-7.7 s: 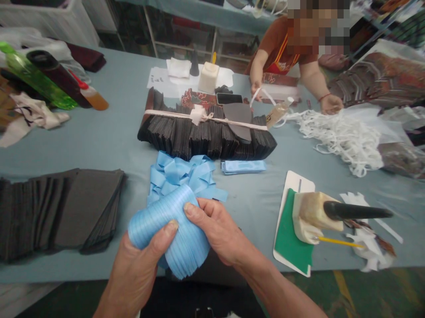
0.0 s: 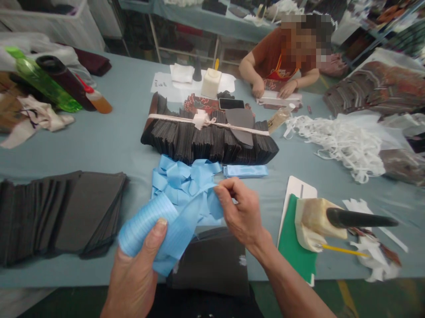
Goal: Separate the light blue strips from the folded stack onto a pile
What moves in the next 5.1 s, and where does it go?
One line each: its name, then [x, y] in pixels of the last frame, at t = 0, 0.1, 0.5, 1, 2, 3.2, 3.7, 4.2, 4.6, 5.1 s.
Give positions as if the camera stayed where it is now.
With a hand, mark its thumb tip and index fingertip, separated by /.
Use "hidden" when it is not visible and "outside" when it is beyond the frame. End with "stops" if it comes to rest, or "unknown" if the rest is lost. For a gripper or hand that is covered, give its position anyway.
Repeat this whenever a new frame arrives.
folded stack of light blue strips: [156, 230] [156, 228] [156, 223] [171, 231] [176, 243] hidden [163, 228] [176, 240] [179, 241] [166, 232]
light blue strip: [205, 201] [213, 185] hidden hidden hidden hidden hidden hidden hidden hidden
right hand: [216, 185]/[217, 198] [223, 171]/[225, 182] [192, 185]/[191, 190] [185, 196]/[196, 223] [186, 209]/[185, 230] [219, 175]/[220, 190] [208, 176]/[210, 170] [190, 210]/[200, 230] [191, 211]/[197, 231] [185, 225]/[183, 230]

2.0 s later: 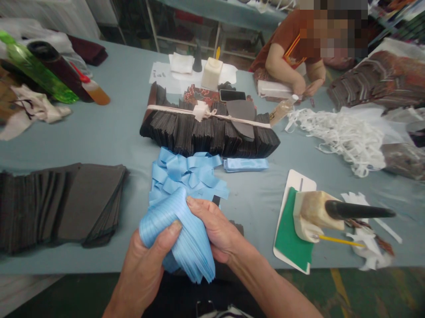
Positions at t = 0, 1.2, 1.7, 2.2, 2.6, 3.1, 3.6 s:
folded stack of light blue strips: [176, 230] hidden [163, 216] [176, 226] [178, 228] [166, 219] [159, 222]
right hand: [186, 196]/[185, 218] [219, 165]/[220, 180] [208, 166]/[210, 161] [189, 196]/[199, 218] [191, 198]/[197, 219] [185, 212]/[183, 217] [208, 175]/[208, 183]

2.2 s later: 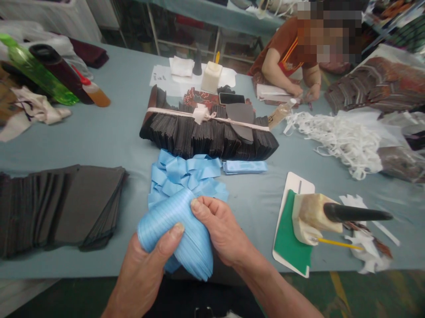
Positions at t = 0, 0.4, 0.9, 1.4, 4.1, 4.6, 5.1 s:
folded stack of light blue strips: [175, 230] [178, 231] [166, 222] [158, 225] [151, 224] [159, 218] [177, 224]
right hand: [189, 199]/[199, 221] [191, 201]/[197, 222] [184, 215]/[182, 221] [208, 178]/[208, 186] [234, 147]/[235, 163] [185, 173]/[187, 183] [178, 191]/[193, 210]

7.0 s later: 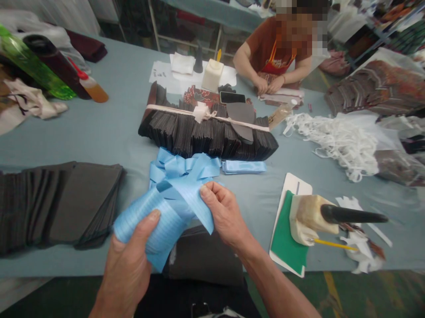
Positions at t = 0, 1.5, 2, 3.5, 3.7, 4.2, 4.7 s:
folded stack of light blue strips: [154, 224] [167, 226] [175, 226] [160, 231] [153, 232] [166, 227] [167, 227]
light blue strip: hidden hidden hidden [203, 189] [204, 168] hidden hidden
left hand: [166, 210]/[161, 199] [178, 210]/[180, 203] [184, 218]/[186, 213] [173, 218]/[169, 209] [167, 215]/[164, 209] [181, 219]/[177, 202] [186, 229]/[178, 204]
right hand: [197, 186]/[204, 202] [170, 208]/[185, 217] [178, 205]/[197, 223] [211, 177]/[207, 185] [210, 158]/[210, 159] [161, 212]/[180, 220] [168, 200]/[184, 216]

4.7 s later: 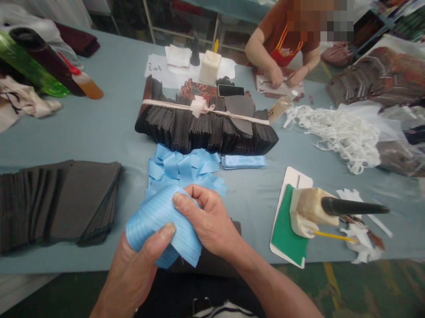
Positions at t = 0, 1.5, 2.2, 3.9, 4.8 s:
folded stack of light blue strips: [163, 223] hidden [132, 214] [160, 228] hidden
light blue strip: hidden [186, 170] [218, 155] hidden hidden
right hand: [163, 195]/[181, 211] [195, 163]/[199, 176] [221, 147]/[220, 155] [162, 195]/[175, 215] [190, 183]/[190, 193]

